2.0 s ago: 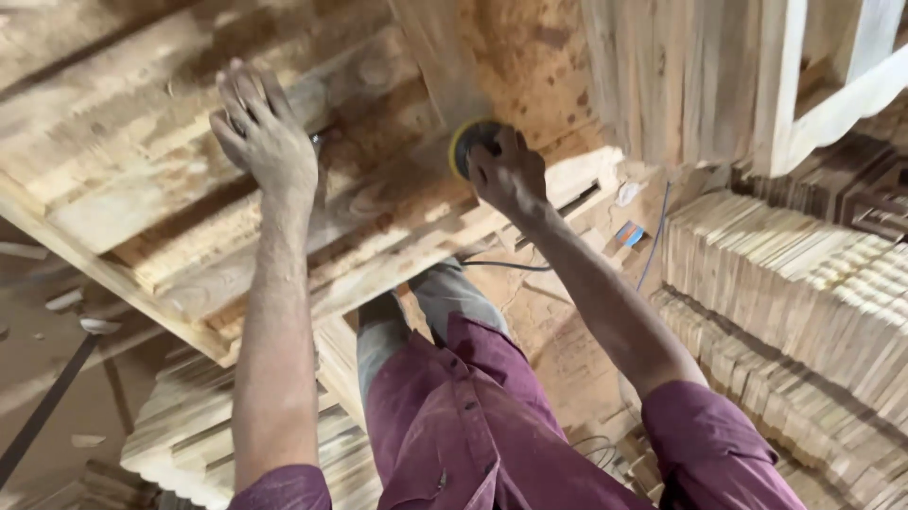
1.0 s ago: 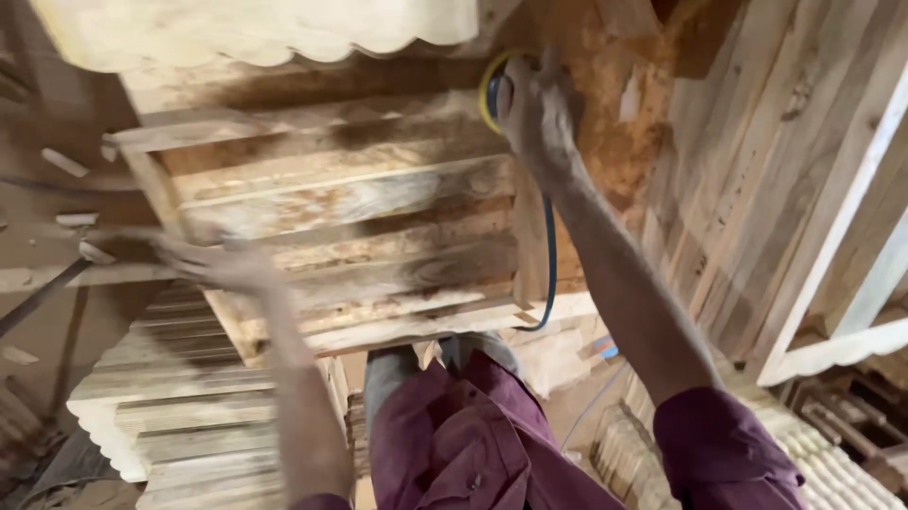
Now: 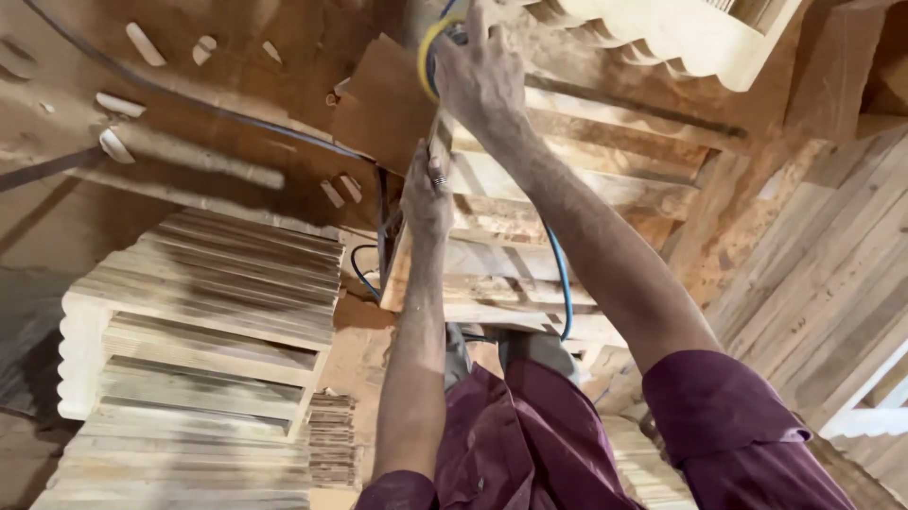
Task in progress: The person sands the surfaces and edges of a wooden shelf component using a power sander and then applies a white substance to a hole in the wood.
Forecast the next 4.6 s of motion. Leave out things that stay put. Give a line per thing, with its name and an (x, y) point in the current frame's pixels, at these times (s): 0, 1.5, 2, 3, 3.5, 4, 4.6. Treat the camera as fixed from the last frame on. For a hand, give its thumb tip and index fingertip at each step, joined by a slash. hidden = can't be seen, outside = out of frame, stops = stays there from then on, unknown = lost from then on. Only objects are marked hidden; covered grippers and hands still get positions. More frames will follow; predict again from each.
yellow and black power sander: (447, 58) (416, 239) (424, 274) (504, 313) (570, 313) (606, 297) (695, 289)
slatted wooden shelf panel: (553, 205) (556, 206) (569, 227) (587, 248) (569, 247) (559, 235) (554, 207)
left hand: (426, 159)/(412, 143) (446, 289)/(385, 271) (383, 334)/(384, 318) (421, 299)/(402, 271) (402, 299)/(387, 267) (388, 302)/(380, 273) (390, 299)/(375, 269)
right hand: (439, 63)/(441, 45) (421, 248)/(409, 236) (423, 296)/(411, 283) (486, 330)/(488, 314) (554, 316)/(563, 297) (590, 312)/(602, 291) (705, 276)/(709, 274)

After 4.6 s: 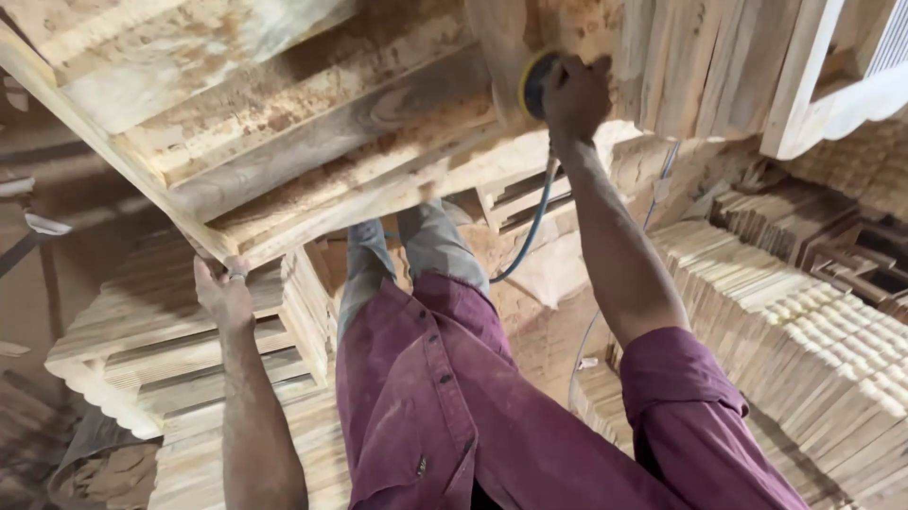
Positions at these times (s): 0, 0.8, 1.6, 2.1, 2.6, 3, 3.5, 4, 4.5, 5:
yellow and black power sander: (548, 86) (321, 146) (313, 155) (440, 68) outside outside (308, 14) (188, 79) (125, 81) outside
slatted wooden shelf panel: (263, 85) (321, 113) (300, 102) (279, 90) (272, 75) (275, 86) (290, 91) (286, 84) (263, 81) (235, 77)
left hand: (240, 259)/(207, 239) (271, 256)/(229, 250) (244, 252)/(209, 240) (226, 206)/(155, 205) (236, 180)/(146, 184) (252, 179)/(162, 179) (262, 168)/(168, 170) (254, 167)/(165, 159) (195, 172)/(158, 160) (365, 191)/(341, 161)
right hand: (549, 65)/(554, 60) (316, 157)/(312, 137) (298, 176)/(293, 150) (432, 65)/(437, 52) outside outside (300, 8)/outside (173, 71)/(171, 55) (105, 103)/(80, 82) outside

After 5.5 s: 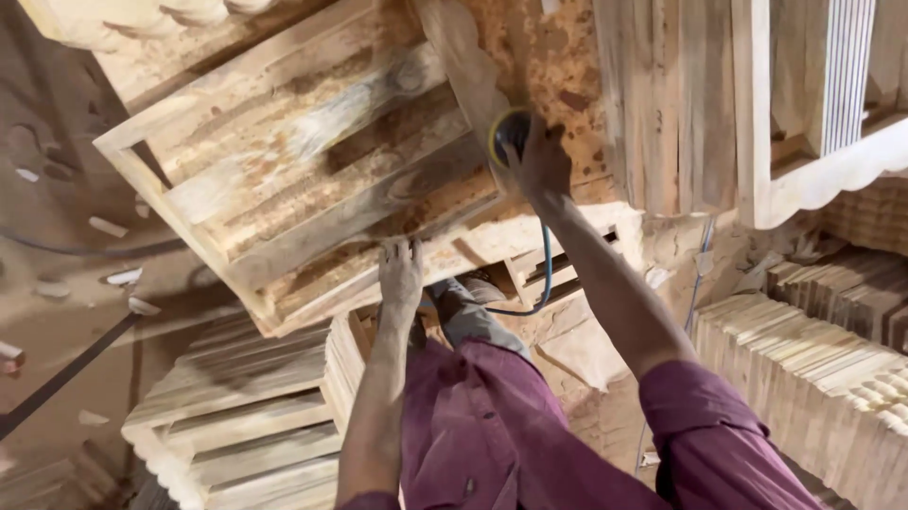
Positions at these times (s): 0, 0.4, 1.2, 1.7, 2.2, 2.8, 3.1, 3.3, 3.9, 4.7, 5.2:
yellow and black power sander: (514, 139) (571, 279) (470, 137) (406, 183) (345, 239) (468, 94) (482, 159) (476, 110) (402, 164) (337, 252) (440, 135)
slatted wooden shelf panel: (319, 170) (362, 214) (406, 186) (369, 237) (364, 237) (401, 172) (397, 167) (390, 193) (380, 199) (366, 250) (396, 204)
left hand: (414, 261)/(413, 240) (418, 300)/(422, 276) (404, 228)/(329, 210) (328, 298)/(253, 302) (309, 304)/(240, 310) (279, 292)/(202, 317) (268, 300)/(195, 326) (291, 315)/(221, 337) (304, 303)/(235, 318) (321, 301)/(257, 309) (293, 311)/(234, 313)
right hand: (503, 148)/(532, 114) (557, 285)/(608, 260) (468, 148)/(500, 119) (399, 185)/(433, 162) (331, 252)/(348, 222) (463, 107)/(504, 76) (471, 171)/(514, 141) (476, 114)/(514, 87) (395, 168)/(447, 131) (309, 262)/(341, 240) (424, 150)/(467, 123)

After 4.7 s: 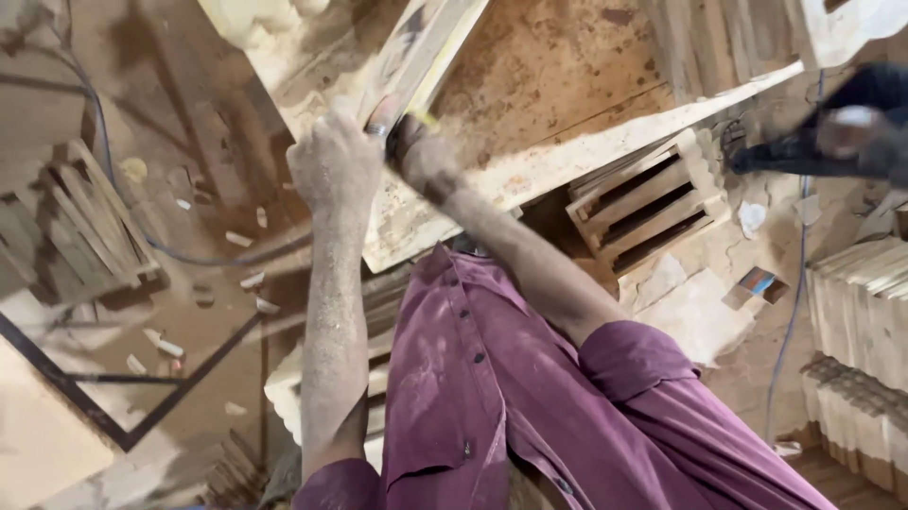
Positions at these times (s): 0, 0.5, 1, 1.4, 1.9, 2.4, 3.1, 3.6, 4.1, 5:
yellow and black power sander: (409, 139) (483, 12) outside outside (446, 32) (417, 143) outside outside outside outside
slatted wooden shelf panel: (423, 57) (442, 16) outside outside (406, 51) (432, 63) (434, 17) outside outside outside
left hand: (393, 104)/(348, 129) (373, 119)/(332, 135) (378, 109)/(335, 136) (375, 117)/(339, 141) (376, 119)/(355, 146) (378, 116)/(376, 107) (390, 159)/(356, 134) (398, 130)/(351, 117) outside outside/(459, 10)
right hand: (387, 150)/(411, 128) (470, 29)/outside outside outside (446, 40)/outside (392, 166)/(423, 123) (478, 14)/outside outside outside outside

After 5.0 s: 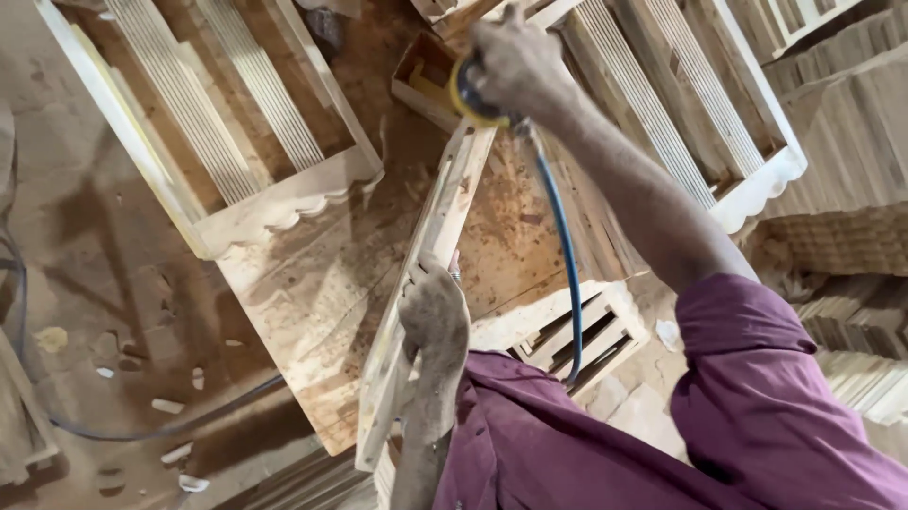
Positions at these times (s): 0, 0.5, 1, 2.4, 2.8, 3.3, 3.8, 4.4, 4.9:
yellow and black power sander: (484, 88) (497, 63) (498, 83) (474, 119) (443, 187) (458, 170) (424, 253) (418, 269) (379, 410)
slatted wooden shelf panel: (426, 269) (427, 269) (423, 266) (423, 269) (426, 260) (433, 257) (426, 268) (417, 292) (444, 268)
left hand: (453, 259)/(426, 276) (448, 261)/(421, 278) (449, 263)/(421, 281) (438, 260)/(412, 275) (439, 257)/(415, 278) (409, 373)/(387, 369) (404, 385)/(381, 366) (405, 386)/(380, 373) (423, 372)/(405, 365)
right hand: (480, 67)/(484, 45) (480, 41)/(482, 28) (482, 48)/(486, 42) (474, 106)/(467, 93) (430, 167)/(430, 166) (448, 151)/(447, 143) (417, 240)/(412, 237) (409, 260)/(404, 252) (373, 414)/(372, 404)

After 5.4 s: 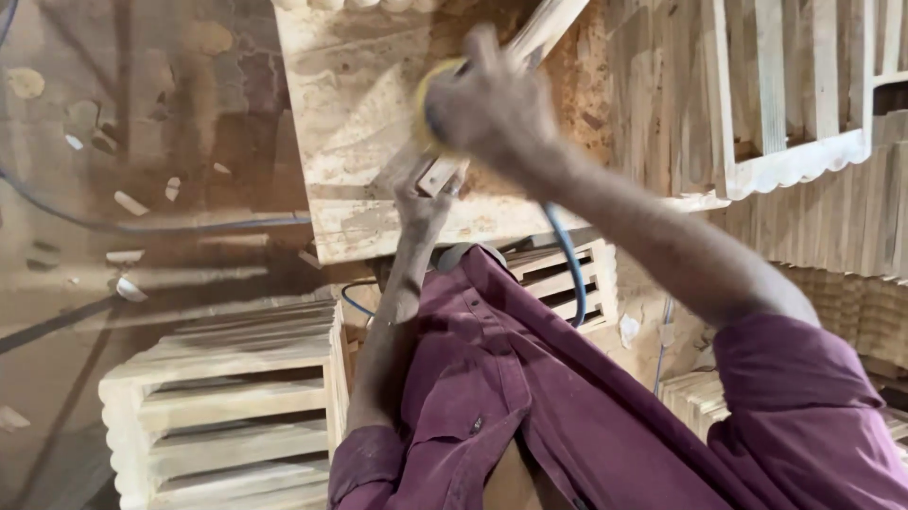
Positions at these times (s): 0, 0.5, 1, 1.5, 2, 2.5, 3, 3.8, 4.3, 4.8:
yellow and black power sander: (451, 108) (432, 125) outside (438, 123) (613, 246) (586, 288) (581, 217) outside (445, 86) (423, 87)
slatted wooden shelf panel: (511, 78) (511, 45) (524, 48) (559, 47) (526, 42) (513, 52) (467, 37) (500, 7) (481, 13) outside
left hand: (459, 172)/(444, 148) (432, 148)/(440, 120) (441, 170)/(420, 149) (437, 158)/(415, 140) (517, 97)/(515, 6) outside/(551, 2) outside (398, 82)/(388, 85) (431, 50)/(422, 47) (420, 38)/(406, 13)
right hand: (447, 108)/(450, 102) (432, 161)/(421, 138) outside (428, 159)/(400, 121) (597, 258)/(667, 246) (576, 294)/(636, 291) (566, 231)/(624, 208) outside (415, 101)/(455, 74) (429, 123)/(439, 78)

